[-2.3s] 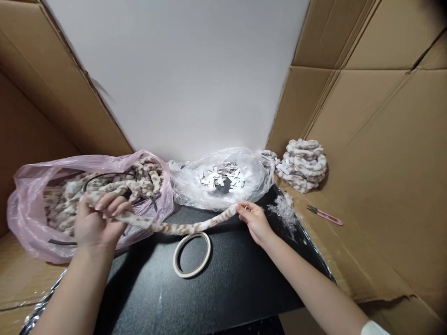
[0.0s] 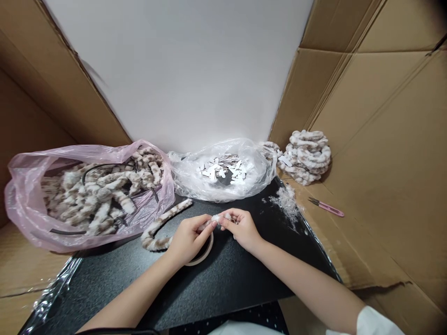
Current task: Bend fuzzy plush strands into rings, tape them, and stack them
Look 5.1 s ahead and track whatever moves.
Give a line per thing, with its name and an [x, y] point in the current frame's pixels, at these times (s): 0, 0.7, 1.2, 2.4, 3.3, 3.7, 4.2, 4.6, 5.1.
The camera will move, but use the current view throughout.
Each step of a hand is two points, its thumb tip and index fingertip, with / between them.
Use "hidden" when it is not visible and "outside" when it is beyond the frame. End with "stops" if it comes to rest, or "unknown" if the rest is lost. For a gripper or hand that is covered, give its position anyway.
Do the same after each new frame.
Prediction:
fuzzy brown-and-white plush strand: [149, 243] [150, 243] [150, 243] [152, 243] [155, 242] [155, 243] [155, 237] [181, 231] [160, 244]
left hand: [217, 223]/[214, 232] [214, 221]/[208, 234] [217, 224]/[214, 235] [216, 223]/[211, 236] [214, 221]/[211, 235] [216, 224]/[211, 237] [208, 225]/[198, 237] [196, 227]/[197, 230] [227, 217]/[222, 230]
right hand: [216, 220]/[217, 219] [217, 224]/[217, 215] [216, 226]/[215, 222] [218, 228]/[215, 228] [213, 229]/[213, 228] [216, 229]/[213, 232] [229, 213]/[229, 214] stops

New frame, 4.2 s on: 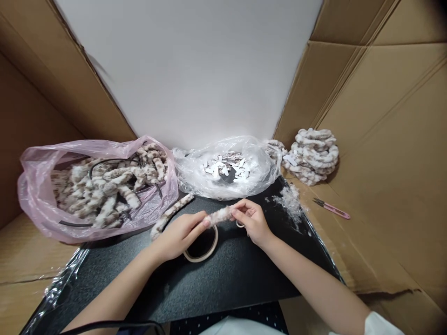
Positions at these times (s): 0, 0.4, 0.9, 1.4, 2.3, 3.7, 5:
fuzzy brown-and-white plush strand: [158, 233] [183, 228] [163, 239] [160, 241] [163, 245] [164, 241] [167, 239]
left hand: [210, 222]/[200, 234] [198, 224]/[199, 226] [230, 215]/[224, 228] [224, 217]/[225, 226] [225, 218]/[225, 229] [224, 216]/[219, 229] [224, 223]/[218, 236]
right hand: [231, 211]/[231, 212] [230, 212]/[230, 212] [229, 212]/[231, 213] [233, 207]/[234, 203] [225, 215]/[222, 216] [230, 210]/[229, 210] [222, 228]/[215, 220]

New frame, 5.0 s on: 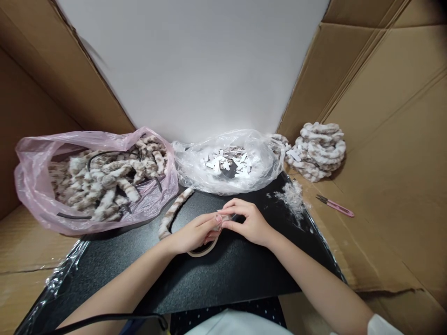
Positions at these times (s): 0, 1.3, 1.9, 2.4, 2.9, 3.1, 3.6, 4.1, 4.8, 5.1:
white tape roll: [203, 237] [201, 236] [221, 218] [213, 215] [214, 209] [216, 216] [233, 220] [220, 220] [214, 217] [211, 217]
left hand: [224, 218]/[218, 231] [197, 206]/[197, 212] [211, 224]/[209, 233] [199, 208]/[192, 222] [216, 222]/[208, 232] [222, 230]/[207, 240] [223, 252]/[228, 235] [224, 237]/[217, 241] [227, 228]/[219, 234] [225, 228]/[218, 234]
right hand: [221, 224]/[215, 216] [217, 248]/[213, 237] [235, 212]/[231, 212] [231, 219]/[223, 208] [232, 218]/[226, 195] [228, 218]/[219, 204] [232, 205]/[229, 209] [231, 220]/[230, 210] [223, 222]/[225, 219] [223, 220]/[226, 217]

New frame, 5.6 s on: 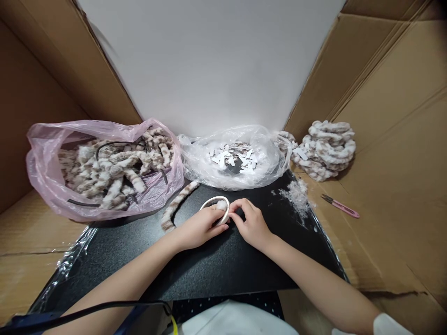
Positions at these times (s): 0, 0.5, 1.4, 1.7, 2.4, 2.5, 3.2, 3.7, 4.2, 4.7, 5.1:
fuzzy brown-and-white plush strand: [167, 223] [162, 221] [162, 215] [163, 215] [163, 215] [164, 213] [169, 216] [161, 221] [162, 220] [177, 214] [181, 218]
white tape roll: [214, 211] [210, 207] [214, 204] [213, 203] [210, 204] [211, 204] [216, 213] [202, 206] stops
strip of white tape: hidden hidden [227, 220] [235, 227] [226, 223] [224, 217] [226, 223] [251, 237] [251, 229] [248, 222] [246, 218]
left hand: [229, 226]/[226, 228] [224, 218]/[215, 223] [219, 220]/[209, 223] [218, 216]/[206, 223] [218, 212]/[205, 221] [218, 208]/[207, 219] [223, 208]/[208, 220] [221, 219]/[204, 222] [210, 207]/[214, 208] [222, 233]/[216, 247] [226, 209]/[222, 225]
right hand: [232, 211]/[231, 213] [228, 217]/[231, 212] [239, 220]/[246, 215] [249, 234]/[263, 230] [222, 212]/[224, 215] [225, 211]/[224, 214] [231, 248]/[230, 245] [246, 226]/[248, 228] [245, 216]/[238, 196] [231, 222]/[227, 206] [228, 211]/[227, 211]

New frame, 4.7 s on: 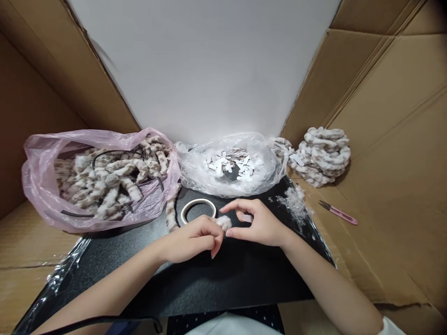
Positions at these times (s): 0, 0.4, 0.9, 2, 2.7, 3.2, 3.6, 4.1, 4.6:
fuzzy brown-and-white plush strand: [172, 225] [176, 229] [183, 249] [172, 230] [170, 231] [173, 228] [180, 224] [184, 225] [188, 229]
strip of white tape: [245, 232] [243, 227] [240, 221] [229, 234] [233, 244] [221, 246] [221, 244] [242, 248] [224, 228]
left hand: [217, 244]/[211, 259] [222, 220]/[218, 236] [222, 216]/[221, 232] [225, 216]/[229, 223] [222, 227]/[234, 227] [220, 233]/[221, 241] [222, 236]/[236, 230] [222, 247]/[238, 237] [222, 254]/[237, 249]
right hand: [227, 233]/[223, 216] [224, 221]/[223, 221] [223, 225]/[223, 227] [223, 223]/[220, 201] [220, 229]/[222, 207] [225, 215]/[223, 217] [224, 217]/[224, 225] [222, 229]/[224, 241] [221, 231]/[225, 216]

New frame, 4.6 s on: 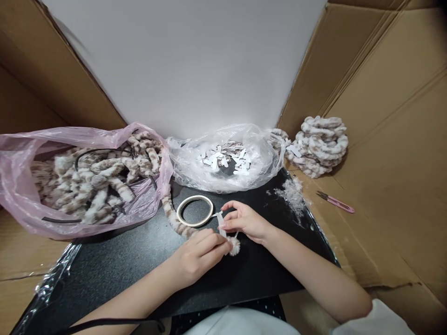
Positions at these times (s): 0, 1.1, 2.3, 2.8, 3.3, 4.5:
fuzzy brown-and-white plush strand: [183, 229] [175, 230] [174, 229] [174, 230] [182, 251] [172, 233]
strip of white tape: [221, 225] [221, 219] [220, 223] [218, 228] [213, 239] [230, 236]
left hand: [221, 252]/[235, 246] [216, 231]/[214, 228] [220, 224]/[213, 228] [215, 224]/[208, 226] [218, 226]/[210, 224] [215, 236]/[218, 239]
right hand: [219, 228]/[223, 212] [219, 225]/[228, 208] [222, 227]/[228, 223] [223, 232]/[219, 230] [226, 233]/[215, 223] [222, 228]/[222, 228]

